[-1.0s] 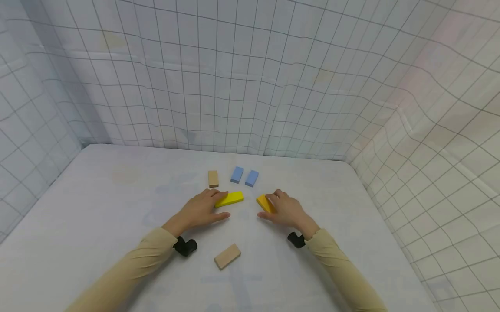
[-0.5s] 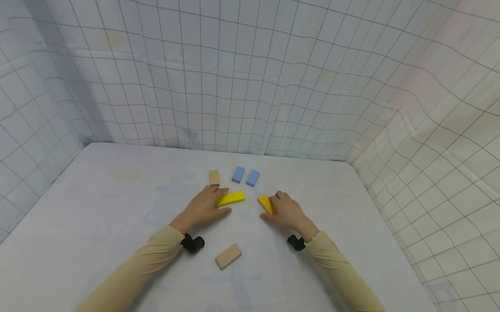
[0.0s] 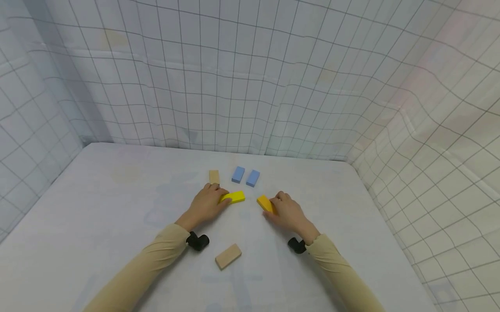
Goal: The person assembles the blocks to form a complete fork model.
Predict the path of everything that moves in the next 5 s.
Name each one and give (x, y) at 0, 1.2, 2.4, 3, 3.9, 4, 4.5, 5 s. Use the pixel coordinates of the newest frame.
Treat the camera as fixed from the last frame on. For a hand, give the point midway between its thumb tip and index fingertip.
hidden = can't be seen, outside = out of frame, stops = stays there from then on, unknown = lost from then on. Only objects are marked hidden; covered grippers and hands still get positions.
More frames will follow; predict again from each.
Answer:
long yellow block: (230, 199) (231, 199) (230, 201) (231, 202) (237, 210) (238, 210) (236, 211) (235, 214)
left hand: (222, 197) (223, 198) (222, 200) (222, 197) (229, 208) (229, 208) (227, 209) (225, 206)

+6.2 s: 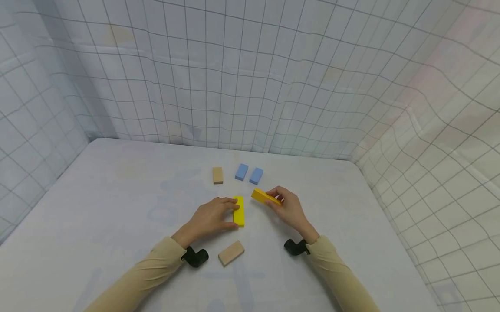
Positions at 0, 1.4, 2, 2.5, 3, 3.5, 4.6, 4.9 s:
long orange block: (266, 198) (240, 190) stops
right hand: (258, 199) (232, 189) (232, 190) (232, 191) (232, 190) (232, 189) (237, 192) (236, 192)

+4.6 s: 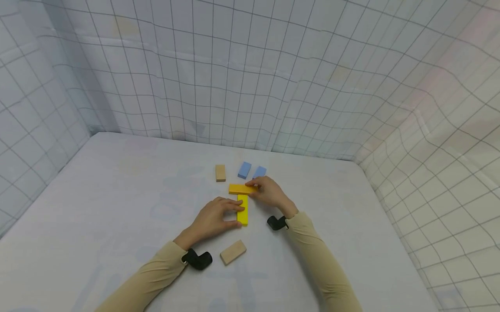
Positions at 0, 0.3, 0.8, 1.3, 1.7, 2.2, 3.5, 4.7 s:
right hand: (240, 190) (239, 191) (239, 191) (240, 191) (240, 191) (241, 192) (248, 199) (234, 242)

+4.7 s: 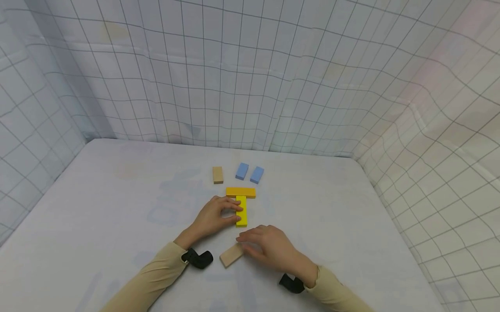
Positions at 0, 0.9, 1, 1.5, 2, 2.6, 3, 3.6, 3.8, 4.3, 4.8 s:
right hand: (232, 244) (232, 255) (232, 254) (236, 250) (232, 255) (234, 257) (235, 254) (231, 259) stops

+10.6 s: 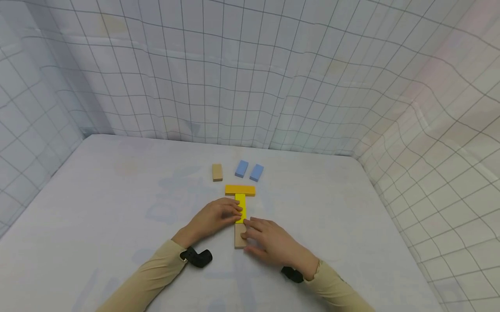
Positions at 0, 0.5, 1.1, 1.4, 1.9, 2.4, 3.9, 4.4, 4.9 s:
left hand: (233, 217) (233, 217) (231, 226) (232, 230) stops
right hand: (236, 244) (237, 243) (241, 241) (244, 239) (244, 238) (243, 238) (243, 238) (246, 236) (247, 225)

